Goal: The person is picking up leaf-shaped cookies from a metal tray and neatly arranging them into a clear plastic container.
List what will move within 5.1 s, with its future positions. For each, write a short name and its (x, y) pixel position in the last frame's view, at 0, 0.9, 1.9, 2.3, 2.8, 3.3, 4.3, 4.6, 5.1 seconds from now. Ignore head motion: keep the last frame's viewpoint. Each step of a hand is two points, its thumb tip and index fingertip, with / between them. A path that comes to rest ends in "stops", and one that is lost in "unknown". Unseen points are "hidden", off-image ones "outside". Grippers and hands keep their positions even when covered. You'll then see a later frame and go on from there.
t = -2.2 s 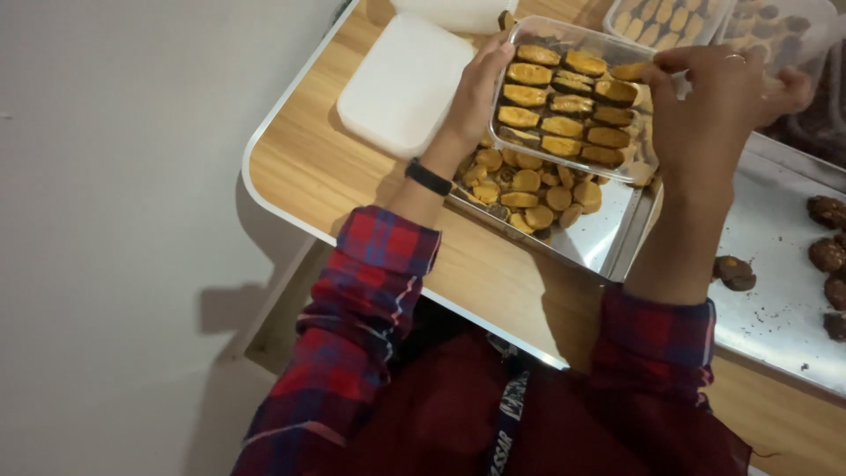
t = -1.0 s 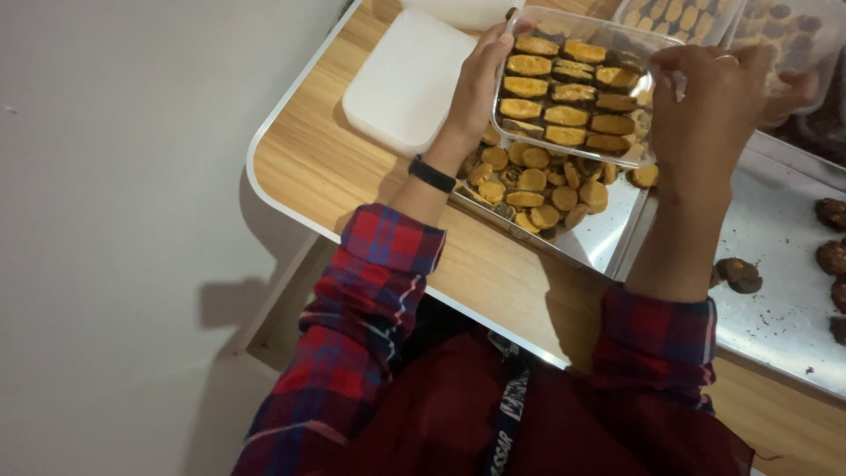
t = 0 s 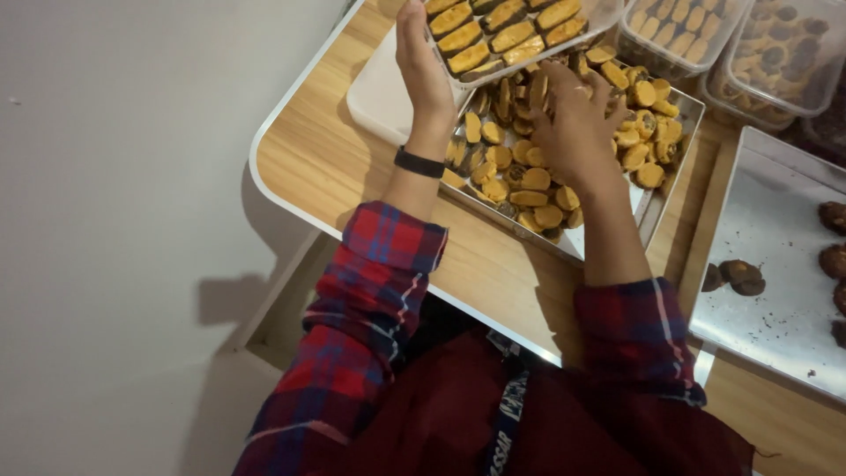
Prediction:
clear plastic cookie container: (516, 20) (540, 31) (538, 27) (571, 49) (584, 67) (574, 53) (532, 23) (531, 22) (569, 41)
leaf-shaped cookie: hidden hidden hidden (597, 6) (613, 32) (602, 19) hidden hidden (590, 2)
leaf-shaped cookie: hidden hidden (645, 62) (654, 39) (642, 54) (631, 41) (594, 1) outside (622, 22)
leaf-shaped cookie: hidden hidden hidden hidden hidden hidden (550, 108) (566, 112) (647, 51)
left hand: (412, 20)/outside (440, 23)/outside (435, 25)/outside (472, 32)/outside (496, 31)/(522, 11) (478, 31)/(501, 6) (422, 23)/outside (422, 23)/outside (469, 28)/(488, 1)
right hand: (542, 112)/(541, 75) (516, 120)/(526, 105) (646, 76)/(655, 65) (653, 53)/(672, 46) (651, 74)/(661, 70) (662, 64)/(659, 41) (560, 124)/(549, 108) (578, 104)/(576, 100) (681, 41)/(692, 46)

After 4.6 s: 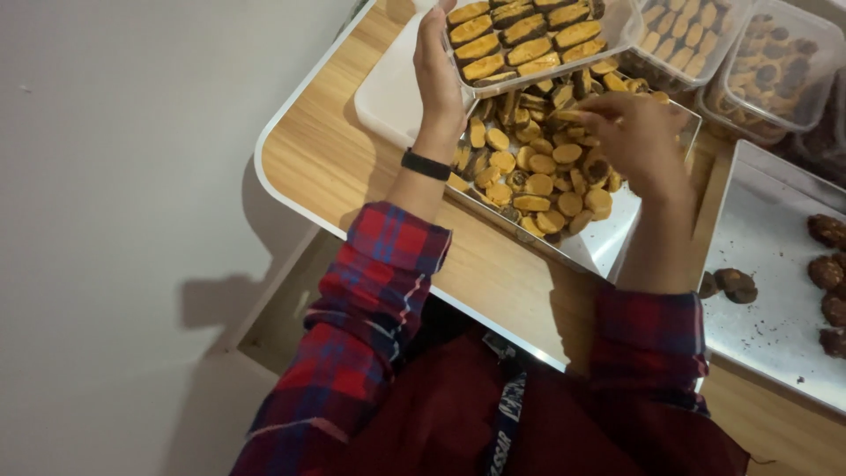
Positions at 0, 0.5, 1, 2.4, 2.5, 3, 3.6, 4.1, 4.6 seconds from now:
clear plastic cookie container: (539, 29) (576, 49) (582, 55) (588, 64) stops
leaf-shaped cookie: hidden (597, 12) (605, 21) (611, 31) (612, 30) (614, 37) (615, 36) stops
leaf-shaped cookie: (599, 8) (628, 32) (633, 42) (635, 52) (636, 51) (639, 59) stops
leaf-shaped cookie: (571, 118) (652, 61) (642, 81) (643, 88) (643, 88) (636, 99) (639, 114) (651, 84) (665, 67)
left hand: (432, 26)/outside (479, 32)/(498, 7) (487, 34)/(507, 10) (499, 35)/(518, 12) stops
right hand: (583, 110)/(581, 106) (685, 51)/(696, 57) (645, 73)/(659, 80) (643, 99)/(650, 101) (639, 98)/(647, 88) (635, 88)/(637, 85) (633, 113)/(660, 109) (660, 88)/(667, 105) (680, 76)/(678, 86)

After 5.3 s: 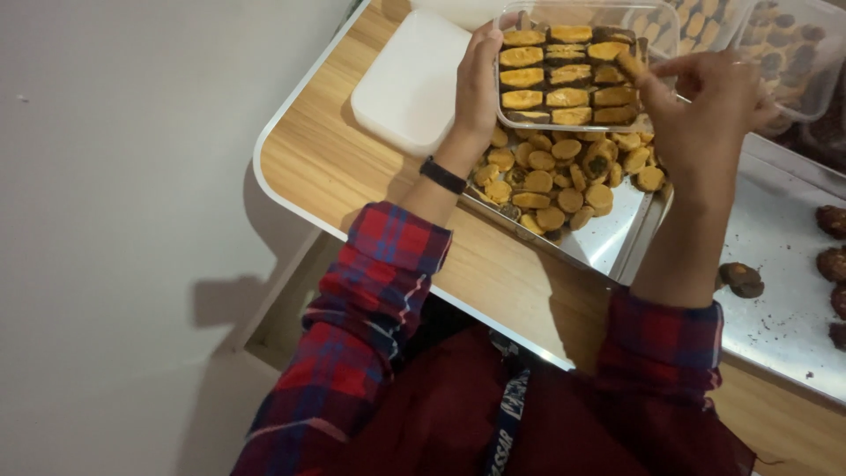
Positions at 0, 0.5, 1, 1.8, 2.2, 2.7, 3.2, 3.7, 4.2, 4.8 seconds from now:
clear plastic cookie container: (587, 67) (587, 70) (587, 72) (586, 71) (587, 73) (589, 70) (585, 69) (580, 81) stops
leaf-shaped cookie: (641, 50) (640, 62) (641, 61) (641, 61) (639, 61) (640, 61) (640, 55) (639, 73) (635, 78) (638, 80)
leaf-shaped cookie: (632, 66) (576, 105) (575, 107) (575, 103) (574, 104) (574, 103) (573, 101) (571, 105) stops
left hand: (494, 38)/(518, 18) (496, 43)/(518, 17) (498, 43)/(520, 18) (495, 39)/(519, 17) (494, 45)/(515, 13) (494, 41)/(517, 13) (486, 39)/(510, 8) (482, 47)/(494, 7) stops
right hand: (637, 77)/(646, 79) (644, 91)/(658, 86) (633, 85)/(650, 91) (657, 89)/(651, 78) (644, 86)/(645, 86) (666, 73)/(665, 83) (712, 96)/(724, 94) (788, 175)/(782, 168) (785, 201)/(757, 197) (779, 203)/(758, 192)

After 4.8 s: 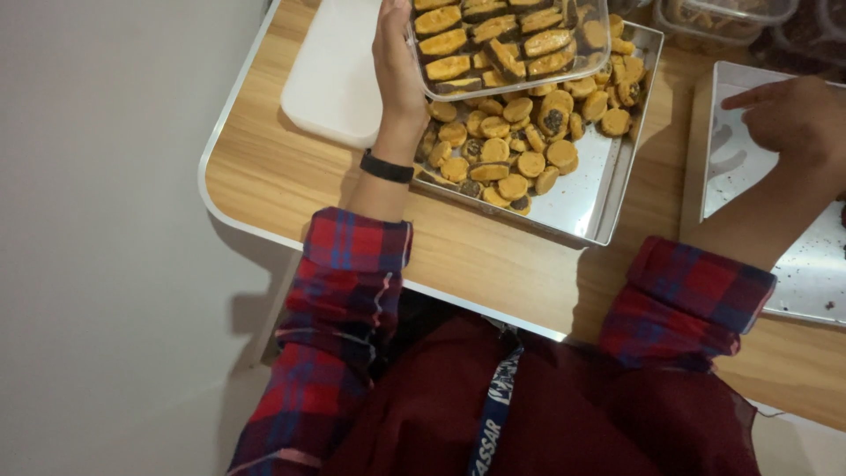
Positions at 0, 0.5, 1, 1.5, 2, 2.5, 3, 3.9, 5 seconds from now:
clear plastic cookie container: (509, 33) (501, 26) (516, 24) (510, 16) outside (509, 7) (564, 37) (635, 151) (597, 95)
leaf-shaped cookie: hidden hidden hidden hidden hidden hidden outside hidden (639, 50)
leaf-shaped cookie: (570, 12) (564, 0) outside outside outside outside (628, 7) hidden (670, 71)
leaf-shaped cookie: (504, 59) (500, 58) (512, 56) (511, 48) (486, 8) (502, 28) (557, 74) hidden hidden
leaf-shaped cookie: (489, 172) (489, 172) (489, 172) (489, 172) (489, 172) (495, 176) (674, 53) hidden (680, 110)
left hand: (395, 12)/outside (397, 11)/outside (403, 8)/outside (403, 6)/outside (376, 24)/outside (398, 18)/outside (462, 36)/outside (556, 93)/(579, 79) (507, 71)/(520, 41)
right hand: (754, 112)/(731, 106) (733, 92)/(729, 71) (735, 100)/(765, 69) (666, 104)/(734, 51) (527, 147)/(518, 132) (515, 169)/(513, 166) (674, 62)/(698, 60) (608, 97)/(615, 101) (672, 110)/(679, 76)

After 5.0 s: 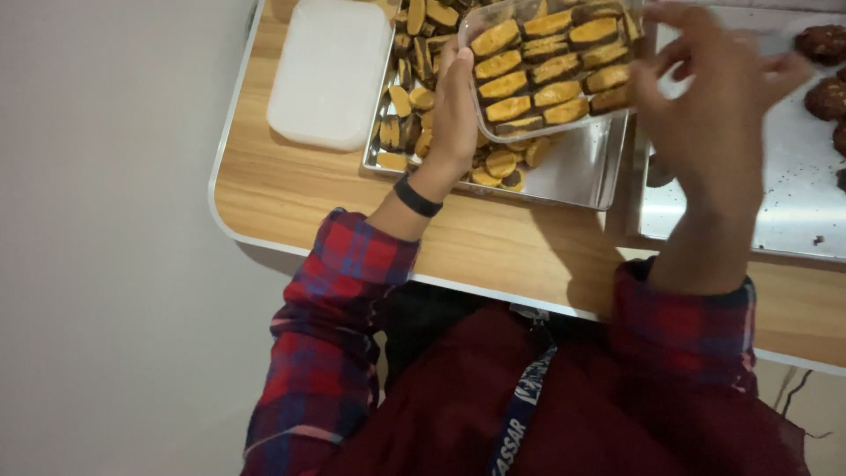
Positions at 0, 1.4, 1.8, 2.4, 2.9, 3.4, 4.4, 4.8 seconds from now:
clear plastic cookie container: (560, 63) (585, 78) (573, 67) (569, 70) (567, 66) (571, 64) (619, 116) (606, 94)
leaf-shaped cookie: (595, 11) (614, 43) (605, 26) (600, 30) (598, 22) (601, 23) hidden hidden
leaf-shaped cookie: (631, 26) (650, 58) (640, 40) (633, 46) (631, 38) (633, 38) (686, 110) hidden
leaf-shaped cookie: (642, 66) (655, 109) (650, 93) (644, 96) (637, 98) (643, 95) (676, 161) hidden
left hand: (464, 56)/(477, 22) (484, 58)/(507, 28) (472, 54)/(496, 21) (472, 56)/(496, 20) (469, 56)/(487, 16) (471, 53)/(495, 22) (522, 69)/(534, 40) (502, 52)/(528, 27)
right hand: (634, 68)/(635, 32) (656, 73)/(681, 38) (648, 64)/(671, 44) (640, 105)/(664, 77) (650, 100)/(668, 86) (651, 104)/(663, 100) (547, 68)/(569, 63) (567, 57)/(579, 41)

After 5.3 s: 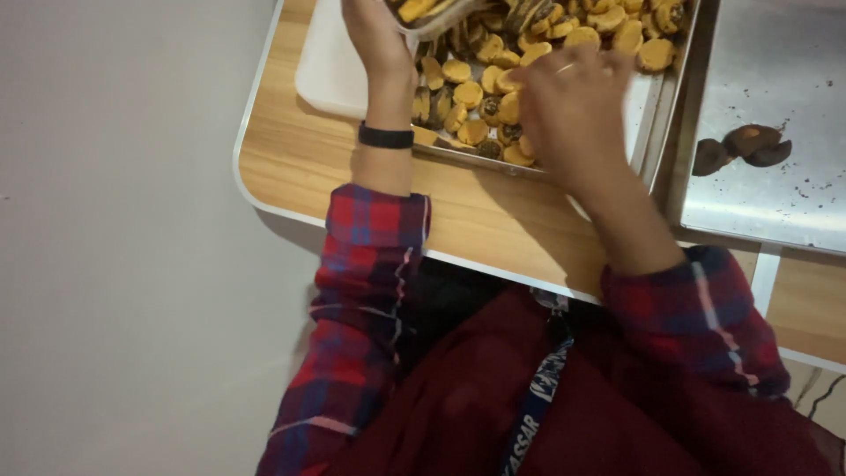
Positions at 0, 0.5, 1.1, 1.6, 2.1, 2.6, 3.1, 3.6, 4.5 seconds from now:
clear plastic cookie container: (518, 34) (417, 1) outside outside outside outside outside outside outside
leaf-shaped cookie: hidden hidden hidden (495, 25) outside (510, 14) outside outside outside
right hand: (526, 90)/(510, 74) (459, 104)/(435, 88) (445, 107)/(437, 98) (508, 38)/(514, 34) outside (543, 0)/outside outside (465, 84)/(471, 80) (430, 109)/(435, 106)

